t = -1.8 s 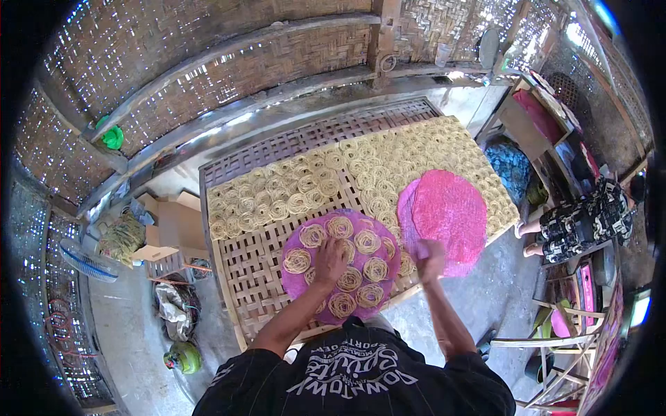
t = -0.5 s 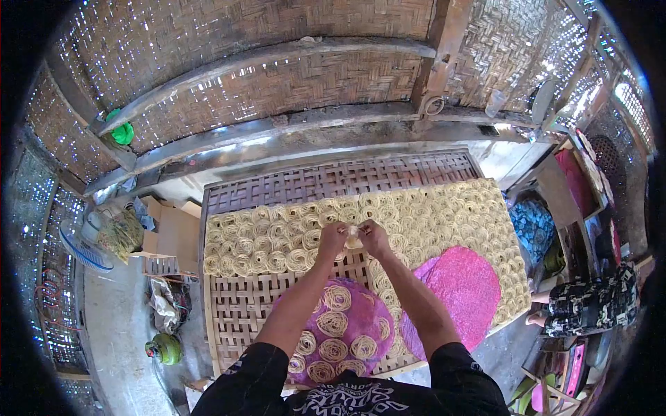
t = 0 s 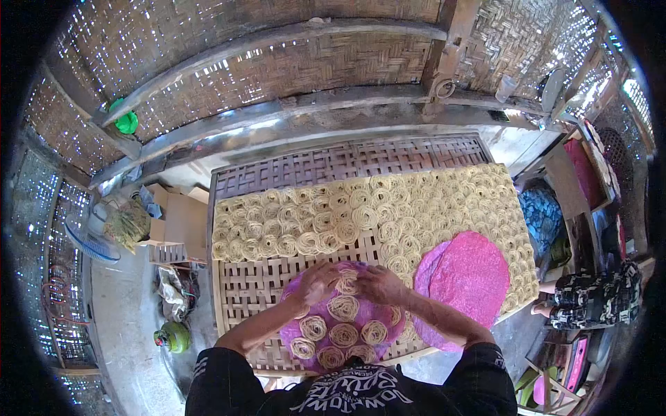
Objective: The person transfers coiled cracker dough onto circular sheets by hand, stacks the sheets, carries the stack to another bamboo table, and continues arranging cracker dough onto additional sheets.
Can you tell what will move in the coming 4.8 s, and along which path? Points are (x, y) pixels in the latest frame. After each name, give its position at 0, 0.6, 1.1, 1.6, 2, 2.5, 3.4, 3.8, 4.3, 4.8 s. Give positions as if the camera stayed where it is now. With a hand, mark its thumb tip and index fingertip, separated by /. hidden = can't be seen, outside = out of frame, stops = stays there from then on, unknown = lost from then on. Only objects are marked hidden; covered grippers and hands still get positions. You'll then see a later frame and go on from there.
pink round mesh sheet: (342, 316) (342, 316) (342, 316) (342, 316) (342, 316) (337, 324) (292, 338) stops
coiled cracker dough: (348, 282) (351, 271) (368, 233) (363, 235) (363, 235) (363, 235) hidden hidden hidden hidden
coiled cracker dough: (316, 284) (316, 284) (316, 284) (316, 284) (316, 284) (299, 307) (247, 308) (222, 272) (219, 265) (219, 265)
coiled cracker dough: (299, 309) (299, 309) (299, 309) (299, 309) (299, 309) (299, 309) (299, 309) (299, 309) (299, 309) (257, 342)
left hand: (335, 280)/(338, 273) (351, 275)/(346, 266) (366, 230)/(362, 223) (314, 248)/(312, 238) (291, 309)/(282, 293) (282, 331)/(276, 323) (251, 312)/(242, 303) (214, 270)/(213, 268) (225, 321)/(218, 313) (252, 356)/(251, 348)
right hand: (360, 293)/(357, 284) (356, 268)/(358, 268) (373, 231)/(378, 226) (374, 260)/(378, 250) (326, 304)/(324, 293) (303, 323)/(297, 311) (248, 299)/(249, 299) (224, 265)/(228, 260) (238, 330)/(235, 322) (254, 354)/(254, 346)

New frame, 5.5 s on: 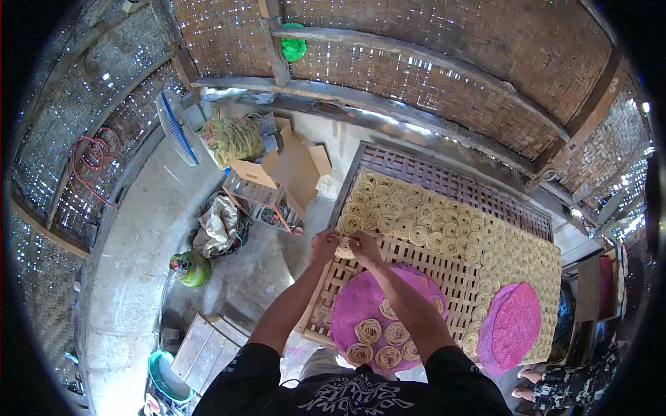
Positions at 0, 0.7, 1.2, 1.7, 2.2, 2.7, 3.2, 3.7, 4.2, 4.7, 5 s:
coiled cracker dough: (390, 308) (390, 308) (390, 299) (359, 268) (342, 259) stops
coiled cracker dough: (367, 331) (367, 331) (367, 331) (367, 331) (367, 331) (370, 329) (377, 308) (369, 236) stops
coiled cracker dough: (396, 333) (396, 333) (396, 333) (396, 333) (396, 333) (396, 333) (396, 333) (396, 333) (396, 333) (384, 328) (407, 302)
left hand: (340, 238)/(337, 236) (369, 296)/(371, 288) (389, 310)/(391, 302) (354, 259)/(351, 255) (333, 260)/(327, 252) (349, 339)/(365, 326) (366, 320)/(368, 309) (365, 228)/(359, 227) (366, 299)/(365, 294) (388, 337)/(392, 325) (399, 304)/(399, 298)
right hand: (350, 240)/(350, 238) (394, 320)/(396, 310) (399, 305)/(400, 302) (366, 264)/(365, 257) (353, 275)/(359, 264) (379, 346)/(368, 338) (379, 300)/(379, 300) (374, 229)/(377, 230) (389, 303)/(394, 298) (392, 335)/(397, 330) (418, 298)/(412, 300)

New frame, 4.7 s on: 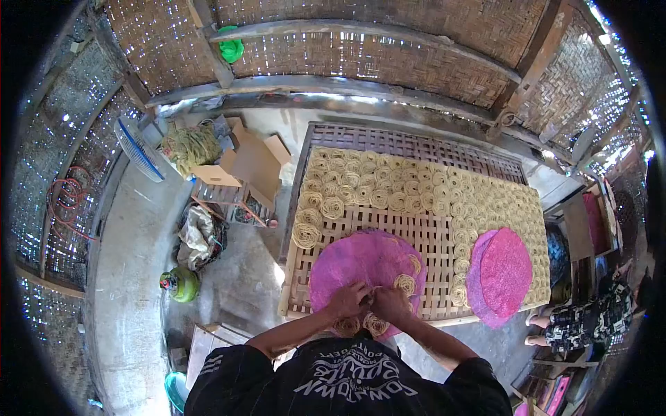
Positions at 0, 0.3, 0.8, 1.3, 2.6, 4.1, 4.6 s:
coiled cracker dough: (370, 298) (385, 268) (326, 221) stops
coiled cracker dough: (347, 326) (347, 326) (347, 326) (347, 326) (318, 256) (321, 240) (321, 240)
coiled cracker dough: (404, 285) (404, 285) (404, 285) (404, 285) (404, 285) (412, 279) (367, 221)
left hand: (369, 303)/(370, 291) (373, 268)/(371, 263) (320, 216)/(317, 212) (327, 305)/(328, 296) (312, 253)/(312, 246) (404, 279)/(408, 268) (365, 217)/(359, 218)
right hand: (373, 301)/(377, 295) (389, 259)/(386, 263) (329, 219)/(335, 214) (354, 316)/(351, 305) (321, 251)/(321, 250) (415, 277)/(415, 279) (369, 218)/(370, 214)

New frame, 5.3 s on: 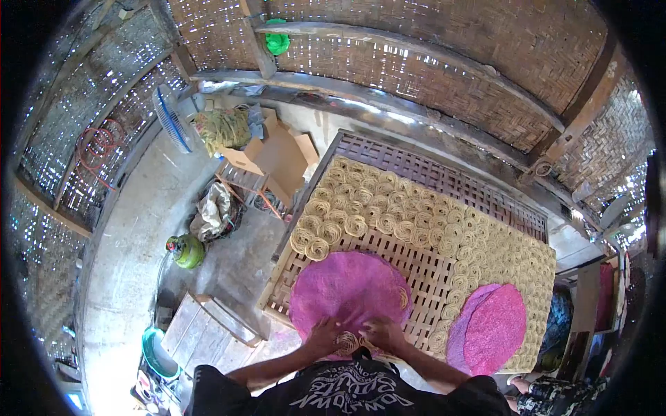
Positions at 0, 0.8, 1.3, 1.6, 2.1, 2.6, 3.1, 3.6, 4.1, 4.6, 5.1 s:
pink round mesh sheet: (350, 303) (350, 303) (350, 303) (350, 303) (350, 303) (350, 303) (363, 299) (361, 302) (361, 301) (419, 292) (502, 327)
coiled cracker dough: (348, 341) (365, 309) (344, 243) stops
coiled cracker dough: (373, 340) (373, 340) (373, 340) (373, 340) (378, 341) (405, 341) (446, 287) (372, 231) stops
left hand: (344, 342)/(343, 327) (371, 330)/(371, 318) (338, 242)/(332, 239) (341, 238)/(336, 227) (377, 344)/(372, 330) (401, 354)/(403, 345) (364, 348)/(369, 335) (348, 339)/(350, 329) (326, 322)/(328, 311) (319, 307)/(322, 296) (371, 314)/(375, 303)
right hand: (360, 333)/(364, 324) (364, 302)/(361, 306) (349, 238)/(352, 235) (351, 237)/(358, 227) (388, 337)/(394, 329) (401, 328)/(397, 336) (442, 282)/(445, 281) (373, 228)/(378, 225) (392, 274)/(401, 267) (471, 301)/(465, 304) (502, 343)/(516, 349)

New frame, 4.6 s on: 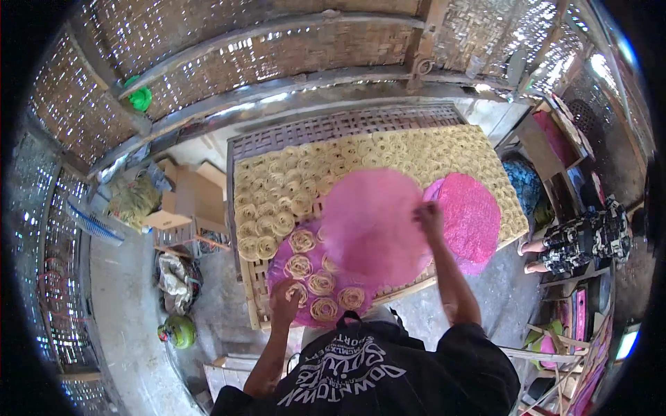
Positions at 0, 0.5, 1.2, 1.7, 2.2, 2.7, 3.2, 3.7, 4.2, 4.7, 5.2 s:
pink round mesh sheet: (375, 227) (470, 209) (465, 213) stops
coiled cracker dough: hidden (360, 244) (357, 240) (326, 204) (319, 196) (320, 197) (320, 197) (320, 197) hidden hidden hidden
coiled cracker dough: hidden (330, 234) (330, 234) (330, 234) (330, 234) (327, 226) (338, 196) (338, 191) (338, 191) hidden hidden
coiled cracker dough: (302, 240) (302, 240) (302, 240) (302, 240) (302, 240) (302, 240) (302, 240) (300, 237) (324, 214) (355, 192) (355, 189)
left hand: (299, 293)/(294, 282) (344, 270)/(341, 258) (334, 245)/(329, 233) (317, 204)/(314, 205) (310, 208)/(307, 201) (326, 232)/(322, 223) (334, 191)/(328, 187) (294, 248)/(292, 240) (320, 219)/(313, 211) (350, 191)/(343, 183) (322, 253)/(318, 251)
right hand: (421, 203)/(418, 209) (478, 221)/(495, 218) (355, 246)/(355, 239) (333, 195)/(330, 194) (326, 209)/(332, 201) (334, 226)/(333, 221) (342, 192)/(343, 183) (307, 253)/(301, 247) (327, 207)/(324, 213) (360, 190)/(366, 187) (337, 274)/(332, 263)

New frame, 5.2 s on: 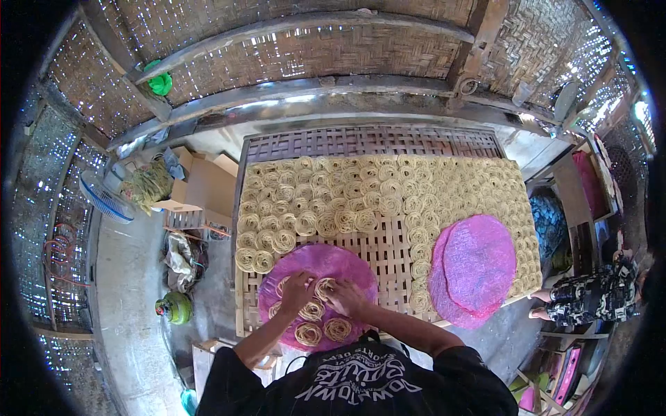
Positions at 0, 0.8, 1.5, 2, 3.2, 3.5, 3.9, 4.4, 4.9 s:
coiled cracker dough: (326, 289) (377, 227) (381, 220) (381, 220) hidden hidden hidden hidden hidden
coiled cracker dough: (354, 307) (354, 307) (351, 304) (374, 272) (397, 221) (397, 221) (397, 221) (397, 221) hidden
coiled cracker dough: (337, 329) (337, 329) (337, 329) (337, 329) (340, 328) (356, 332) (388, 302) (396, 247) (399, 239)
left hand: (316, 282)/(313, 279) (374, 223)/(370, 216) (337, 275)/(335, 268) (372, 280)/(368, 267) (341, 330)/(331, 320) (358, 334)/(352, 327) (379, 296)/(374, 285) (392, 240)/(388, 238) (360, 262)/(354, 256)
right hand: (327, 305)/(324, 293) (383, 223)/(387, 221) (357, 324)/(352, 312) (382, 268)/(378, 269) (351, 324)/(355, 318) (357, 323)/(356, 330) (393, 295)/(388, 292) (407, 240)/(407, 236) (409, 239)/(412, 236)

